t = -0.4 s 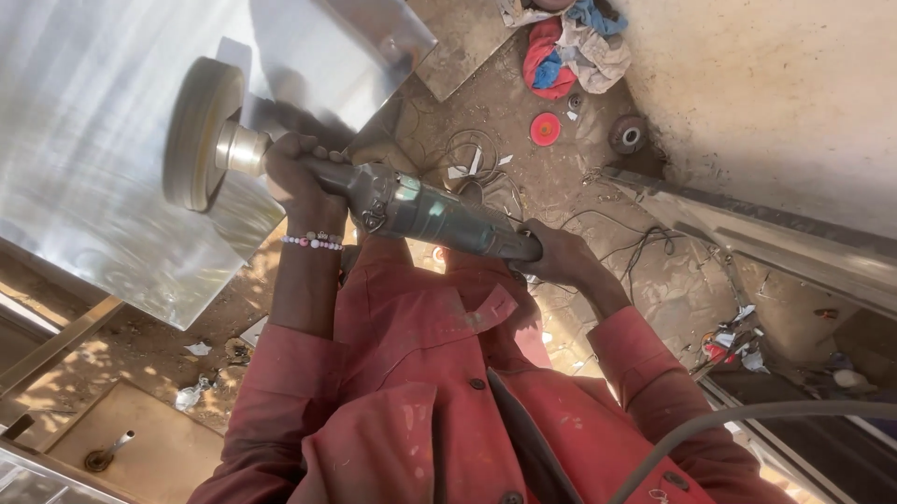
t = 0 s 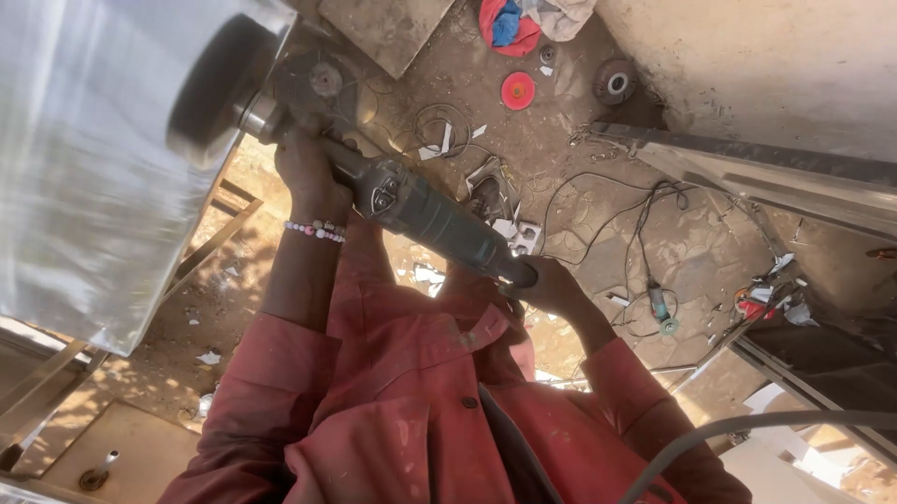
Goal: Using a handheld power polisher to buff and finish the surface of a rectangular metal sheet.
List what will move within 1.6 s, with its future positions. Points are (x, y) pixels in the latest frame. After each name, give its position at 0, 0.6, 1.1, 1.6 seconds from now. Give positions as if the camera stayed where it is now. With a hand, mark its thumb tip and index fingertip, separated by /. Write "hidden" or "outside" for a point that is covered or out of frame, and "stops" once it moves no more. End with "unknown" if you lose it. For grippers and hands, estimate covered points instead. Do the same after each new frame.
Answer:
green power polisher with buffing wheel: (376, 186) (523, 136) (498, 105) (502, 77)
left hand: (333, 127)/(317, 130) (494, 124)/(475, 124) (334, 245)/(326, 239) (354, 237)/(346, 230)
right hand: (503, 297)/(513, 271) (582, 260)/(571, 244) (529, 180)/(530, 172) (524, 140)/(529, 134)

